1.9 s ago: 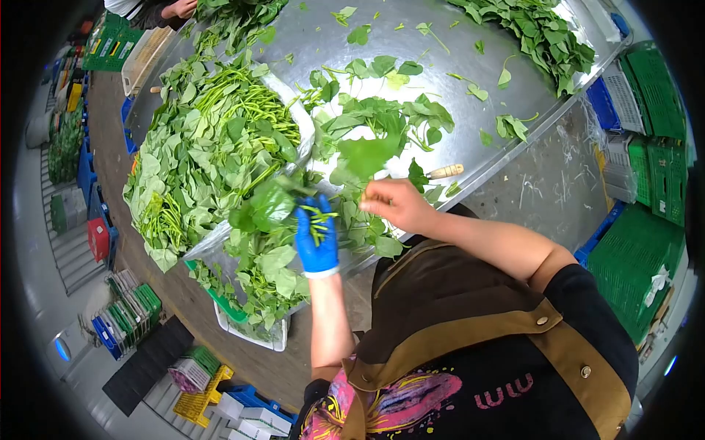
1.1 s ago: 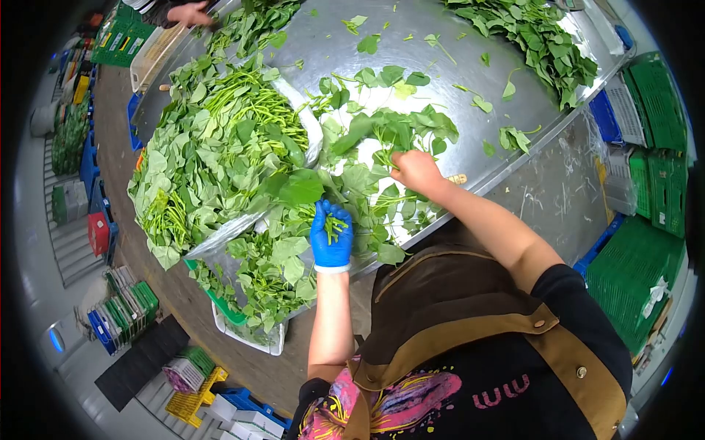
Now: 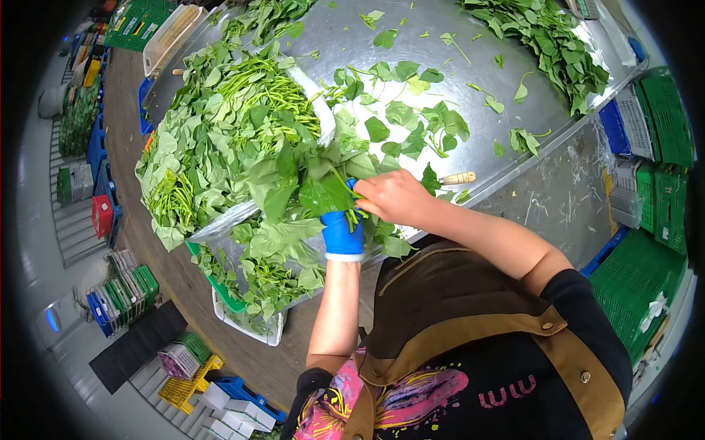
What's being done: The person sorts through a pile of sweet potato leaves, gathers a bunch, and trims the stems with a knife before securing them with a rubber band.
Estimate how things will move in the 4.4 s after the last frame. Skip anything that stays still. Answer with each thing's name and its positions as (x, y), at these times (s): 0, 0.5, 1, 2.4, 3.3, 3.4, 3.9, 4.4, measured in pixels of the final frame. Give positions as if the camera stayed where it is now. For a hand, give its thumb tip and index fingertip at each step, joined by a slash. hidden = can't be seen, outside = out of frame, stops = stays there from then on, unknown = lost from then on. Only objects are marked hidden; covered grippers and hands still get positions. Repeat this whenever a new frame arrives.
bunch of sweet potato leaves: (311, 185) (301, 194) (310, 192) (412, 159) (551, 13) (534, 8) outside (540, 2)
left hand: (333, 189)/(339, 182) (334, 201)/(326, 191) (340, 199)/(332, 190) (398, 227)/(394, 201) (441, 139)/(444, 136) (448, 134)/(450, 132) (442, 125)/(442, 126) (463, 111)/(463, 111)
right hand: (357, 207)/(361, 192) (340, 204)/(344, 172) (379, 211)/(383, 205) (392, 189)/(375, 189) (569, 21)/(565, 16) (555, 18)/(552, 12) outside (558, 10)/(553, 5)

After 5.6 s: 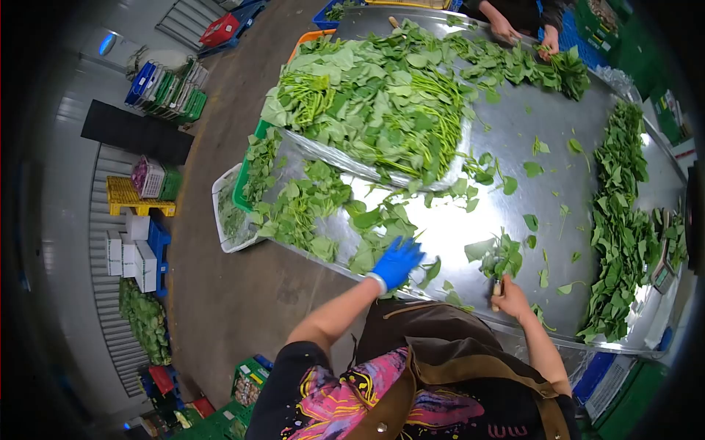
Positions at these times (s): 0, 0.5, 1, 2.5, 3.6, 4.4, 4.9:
bunch of sweet potato leaves: hidden hidden (303, 78) (285, 60) (307, 151) (369, 254) (393, 268)
wooden-handled knife: (497, 289) (462, 250) hidden hidden (440, 231) (472, 265) (447, 255)
clump of loose leaf scraps: (380, 231) (290, 202) (287, 197) stops
left hand: (406, 269)/(422, 254) (278, 162)/(278, 160) (304, 96)/(306, 68) (282, 60)/(287, 50) (325, 103)/(323, 85) (398, 235)/(410, 219) (419, 248)/(427, 241)
right hand: (492, 300)/(501, 284) (454, 266)/(464, 252) (305, 97)/(304, 78) (317, 77)/(314, 65) (306, 157)/(327, 121) (468, 281)/(475, 274) (443, 270)/(443, 260)

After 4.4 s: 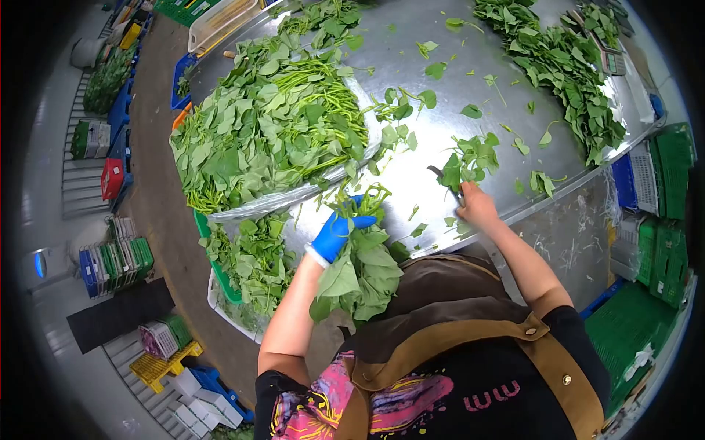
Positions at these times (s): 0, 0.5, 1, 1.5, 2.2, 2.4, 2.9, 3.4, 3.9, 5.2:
bunch of sweet potato leaves: (361, 258) (391, 252) (405, 252) (384, 239) (419, 221) (418, 199) (438, 207) (425, 223) (432, 206) (462, 212)
wooden-handled knife: (454, 190) (419, 208) (432, 212) (448, 205) (472, 194) stops
left hand: (370, 223)/(369, 200) (397, 216)/(399, 205) (408, 222)/(405, 214) (371, 199)/(364, 191) (401, 176)/(385, 149) (391, 192)/(359, 157) (334, 193)/(322, 178) (373, 198)/(375, 189) (412, 223)/(416, 208) (293, 191)/(298, 177)
right hand: (463, 205)/(464, 194) (434, 217)/(426, 209) (439, 215)/(438, 209) (470, 212)/(466, 198) (420, 233)/(416, 178) (443, 213)/(431, 168) (470, 213)/(445, 175) (459, 231)/(436, 193) (460, 212)/(429, 188) (478, 229)/(462, 194)

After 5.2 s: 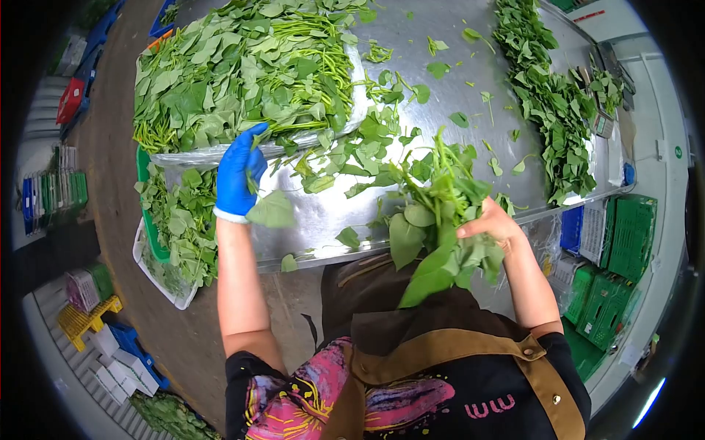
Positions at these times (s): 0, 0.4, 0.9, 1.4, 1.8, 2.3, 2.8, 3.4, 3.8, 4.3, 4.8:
bunch of sweet potato leaves: (443, 214) (447, 217) (452, 228) (453, 221) (436, 232) (380, 219) (364, 240) (453, 173) (412, 182) (420, 193) (446, 187)
left hand: (263, 146)/(271, 131) (384, 194)/(388, 184) (384, 208)/(384, 196) (376, 207)/(381, 196) (396, 215)/(402, 175) (390, 191)/(388, 173) (379, 229)/(388, 210) (323, 170)/(333, 171) (367, 187)/(385, 177) (333, 163)/(330, 129) (419, 256)/(430, 232)
right hand: (457, 236)/(444, 197) (460, 238)/(441, 203) (460, 242)/(433, 204) (460, 229)/(425, 196) (437, 239)/(407, 199) (443, 197)/(452, 172) (473, 170)/(467, 149) (432, 204)/(418, 210) (416, 238)/(396, 248) (405, 250)/(386, 250) (434, 227)/(418, 217)

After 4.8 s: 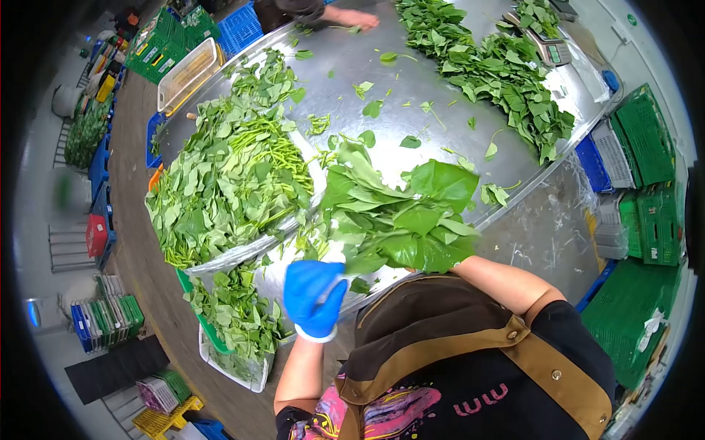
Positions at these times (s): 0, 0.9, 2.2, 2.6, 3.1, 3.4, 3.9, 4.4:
bunch of sweet potato leaves: (399, 214) (477, 154) (523, 98) hidden hidden hidden hidden hidden
bunch of sweet potato leaves: hidden hidden hidden hidden hidden (171, 251) (171, 251) (158, 245)
left hand: (355, 287)/(342, 268) (443, 242)/(442, 232) (398, 245)/(393, 242) (240, 278)/(234, 275) (187, 264)/(173, 266) (195, 274)/(183, 270) (175, 270)/(166, 256) (160, 262)/(149, 247)
right hand: (401, 253)/(388, 250) (499, 178)/(496, 173) (525, 105)/(523, 98) (436, 222)/(429, 213) (258, 272)/(245, 264) (186, 266)/(177, 258) (189, 260)/(187, 250) (169, 252)/(172, 246)

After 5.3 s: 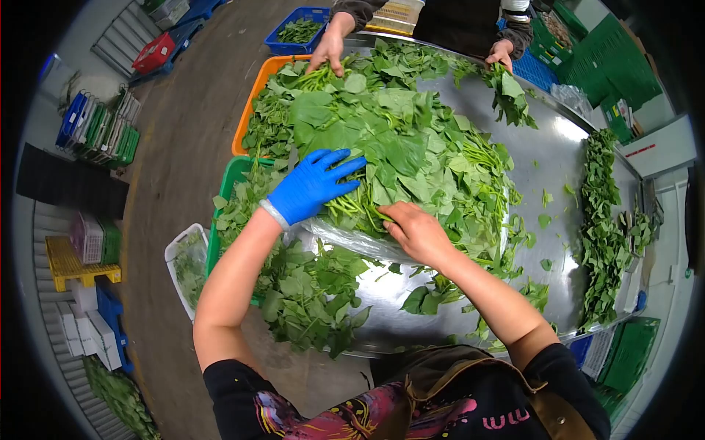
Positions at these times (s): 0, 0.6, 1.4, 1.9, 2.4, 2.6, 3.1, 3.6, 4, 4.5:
bunch of sweet potato leaves: (358, 176) (360, 162) (359, 169) (328, 119) (245, 88) (268, 98) (432, 269) (508, 341) (507, 347) (513, 329)
left hand: (331, 192)/(354, 186) (316, 168)/(332, 157) (329, 182)/(357, 170) (298, 141)/(302, 103) (201, 117)/(194, 94) (211, 131)/(204, 105) (411, 261)/(394, 194) (501, 327)/(499, 283) (518, 322)/(515, 303) (524, 320)/(519, 295)
right hand: (389, 226)/(385, 211) (404, 227)/(399, 208) (356, 209)/(355, 186) (373, 217)/(370, 201) (391, 204)/(374, 186) (385, 165)/(402, 120) (451, 267)/(454, 253) (527, 326)/(529, 319) (508, 365)/(510, 315) (499, 340)/(503, 317)

